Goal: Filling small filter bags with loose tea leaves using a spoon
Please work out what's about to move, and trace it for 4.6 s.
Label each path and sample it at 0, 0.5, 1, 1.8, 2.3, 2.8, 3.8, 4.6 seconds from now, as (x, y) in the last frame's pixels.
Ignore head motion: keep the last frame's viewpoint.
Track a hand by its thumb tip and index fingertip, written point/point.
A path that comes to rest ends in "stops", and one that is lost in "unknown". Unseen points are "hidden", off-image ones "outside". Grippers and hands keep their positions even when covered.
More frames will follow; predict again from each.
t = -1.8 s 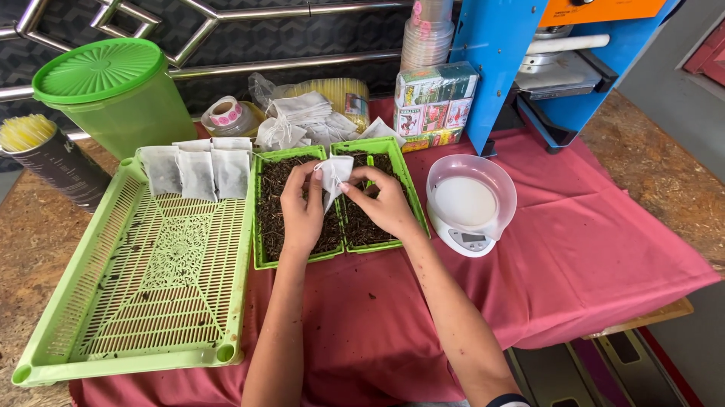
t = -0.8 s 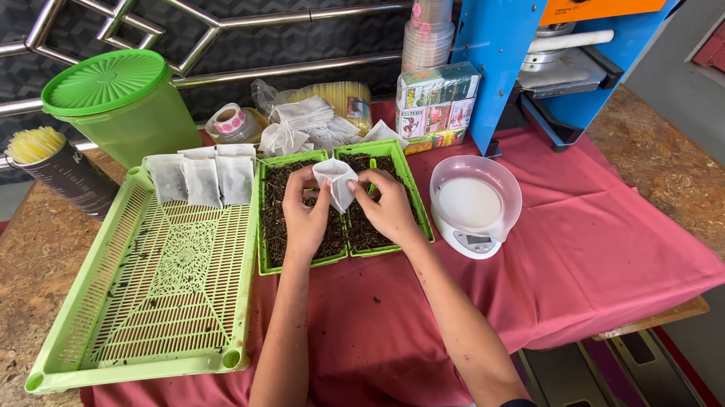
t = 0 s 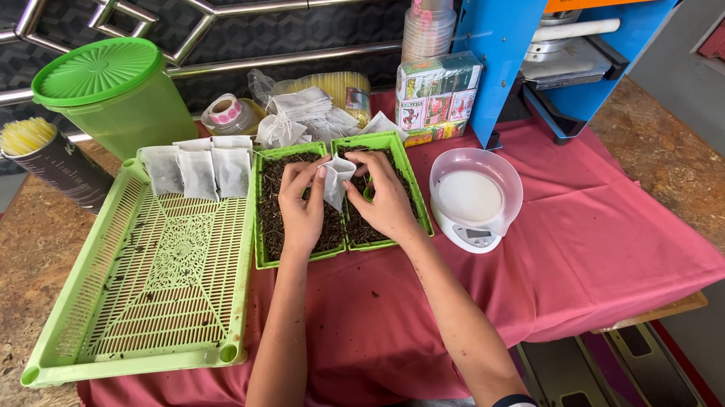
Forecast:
green plastic spoon: (371, 171) (371, 171) (371, 171) (372, 167) (378, 171) (389, 189) (393, 194) (381, 177)
left hand: (321, 168)/(328, 157) (320, 169)/(320, 163) (318, 169)/(317, 165) (317, 172)/(325, 166) (320, 172)/(327, 168) (320, 172)/(325, 167) (323, 173)/(327, 168) (322, 177)/(329, 171)
right hand: (346, 185)/(348, 156) (374, 190)/(371, 178) (372, 201)/(361, 169) (375, 166)/(374, 161) (382, 172)/(381, 144) (368, 168)/(397, 186) (377, 168)/(402, 179) (382, 173)/(381, 176)

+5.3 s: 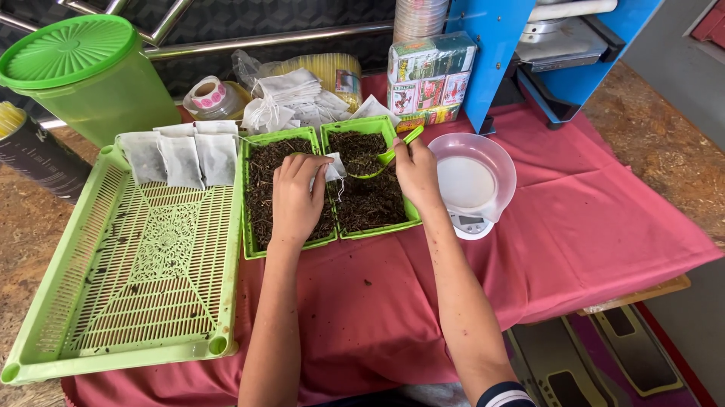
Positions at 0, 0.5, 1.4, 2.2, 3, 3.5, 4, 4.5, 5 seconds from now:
green plastic spoon: (385, 156) (376, 156) (376, 154) (364, 152) (362, 153) (360, 155) (351, 159) (361, 158) (361, 157)
left hand: (323, 168)/(330, 164) (336, 171)/(342, 167) (354, 183)/(337, 151) (344, 184)/(322, 148) (349, 185)/(328, 155) (344, 188)/(326, 161) (345, 183)/(325, 157) (357, 193)/(325, 148) (340, 177)/(335, 150)
right hand: (399, 141)/(397, 154) (388, 142)/(384, 152) (381, 145)/(375, 152) (373, 142)/(368, 144) (371, 145)/(367, 149) (370, 147)/(367, 151) (356, 152)/(359, 142) (371, 146)/(373, 139) (368, 147)/(370, 141)

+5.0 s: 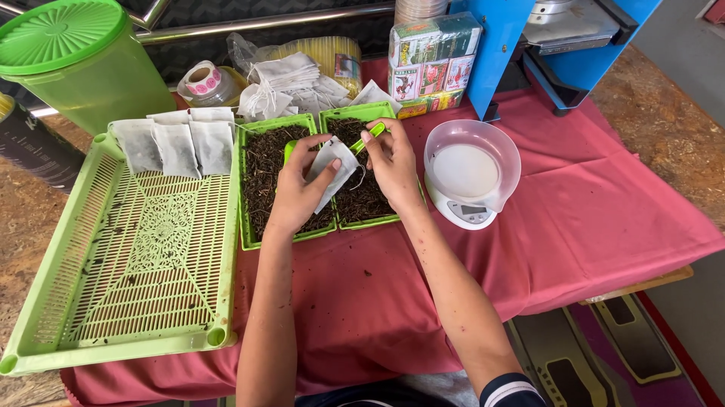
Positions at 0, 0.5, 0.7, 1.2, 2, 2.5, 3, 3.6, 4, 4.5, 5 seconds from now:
white filter bag: (333, 170) (334, 169) (334, 170) (335, 166) (307, 158) (303, 158) (301, 155) (302, 156) (304, 157) (301, 155) (309, 159)
green plastic spoon: (359, 145) (358, 146) (357, 146) (357, 147) (314, 161) (315, 156) (347, 129) (364, 142) (379, 151) (376, 153) (382, 146)
left hand: (338, 165)/(332, 137) (338, 165)/(334, 151) (341, 160)/(341, 144) (354, 181)/(336, 140) (317, 163)/(303, 148) (325, 161)/(301, 150) (321, 155)/(302, 150) (322, 156)/(302, 151) (323, 156)/(306, 151) (322, 154)/(304, 150) (320, 169)/(299, 155)
right hand: (366, 133)/(369, 128) (364, 134)/(367, 130) (363, 135)/(366, 131) (362, 136)/(365, 131) (321, 176)/(309, 171) (326, 172)/(314, 168) (377, 138)/(377, 128) (365, 140)/(366, 137) (386, 131)/(387, 144) (400, 128)/(390, 140) (415, 122)/(401, 132)

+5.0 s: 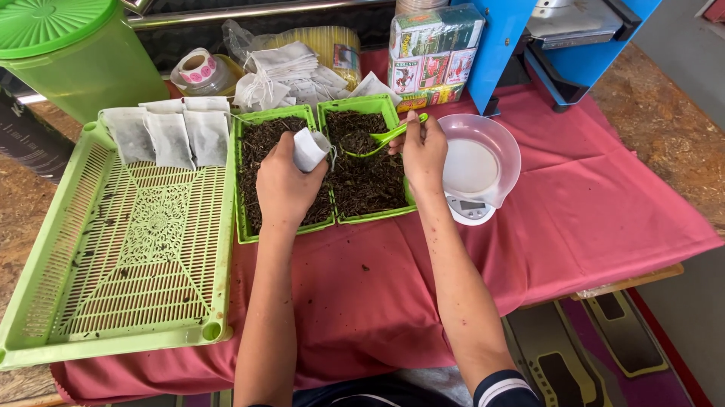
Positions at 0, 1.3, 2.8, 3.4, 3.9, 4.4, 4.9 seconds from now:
white filter bag: (309, 150) (303, 146) (302, 148) (323, 152) (343, 152) (334, 155) (330, 160)
green plastic spoon: (383, 139) (331, 138) (356, 156) (367, 165) stops
left hand: (320, 161)/(299, 146) (321, 157)/(294, 147) (324, 133)/(310, 137) (349, 157)/(328, 157) (317, 140)/(322, 140) (299, 137)/(305, 137) (305, 144)/(307, 144)
right hand: (417, 115)/(402, 125) (350, 139)/(336, 128) (358, 133)/(354, 126) (343, 146)/(343, 144) (365, 130)/(363, 133) (367, 134)/(366, 135) (357, 139)/(357, 139)

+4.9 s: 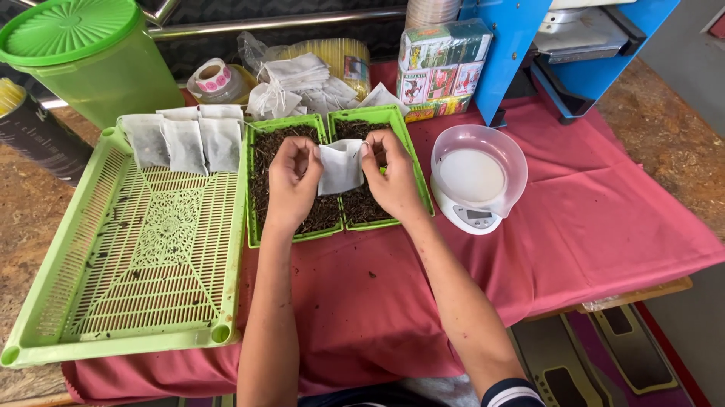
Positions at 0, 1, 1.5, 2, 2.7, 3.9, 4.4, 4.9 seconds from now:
white filter bag: (340, 166) (325, 136) (339, 133) (340, 137) (343, 120) (331, 124) (335, 128) (334, 135)
left hand: (316, 151)/(318, 151) (340, 157)/(335, 142) (339, 153)/(335, 140) (335, 154)/(335, 148) (342, 154)/(334, 144) (336, 152)/(332, 142) (341, 153)/(335, 148) (330, 151)/(331, 152)
right hand: (366, 147)/(366, 147) (351, 154)/(345, 139) (350, 153)/(350, 140) (347, 153)/(350, 144) (357, 147)/(356, 140) (346, 153)/(344, 152) stops

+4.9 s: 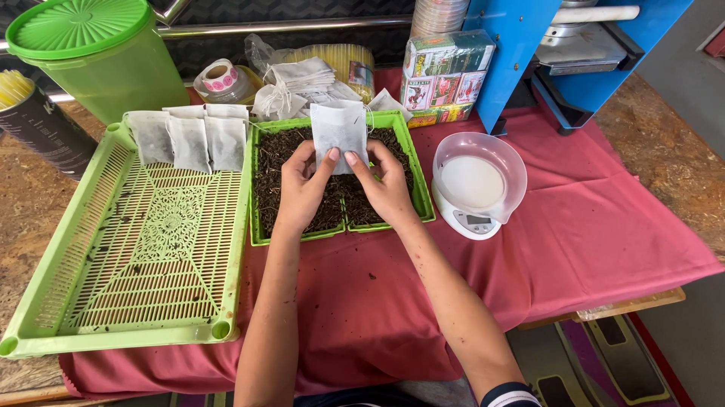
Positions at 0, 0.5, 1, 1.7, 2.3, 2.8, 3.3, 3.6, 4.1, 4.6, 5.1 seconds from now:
white filter bag: (340, 137) (342, 137) (351, 139) (347, 141) (348, 135) (340, 122) (331, 124) (331, 124) (345, 132) (333, 140) (331, 141)
left hand: (334, 153)/(336, 153) (348, 157)/(340, 152) (354, 164)/(346, 163) (329, 150)/(336, 149) (335, 148)/(336, 146) (332, 152)/(332, 149) (339, 155)/(334, 150) (343, 154)/(339, 152) (352, 160)/(344, 163) (339, 149)/(338, 147) (325, 146)/(331, 145)

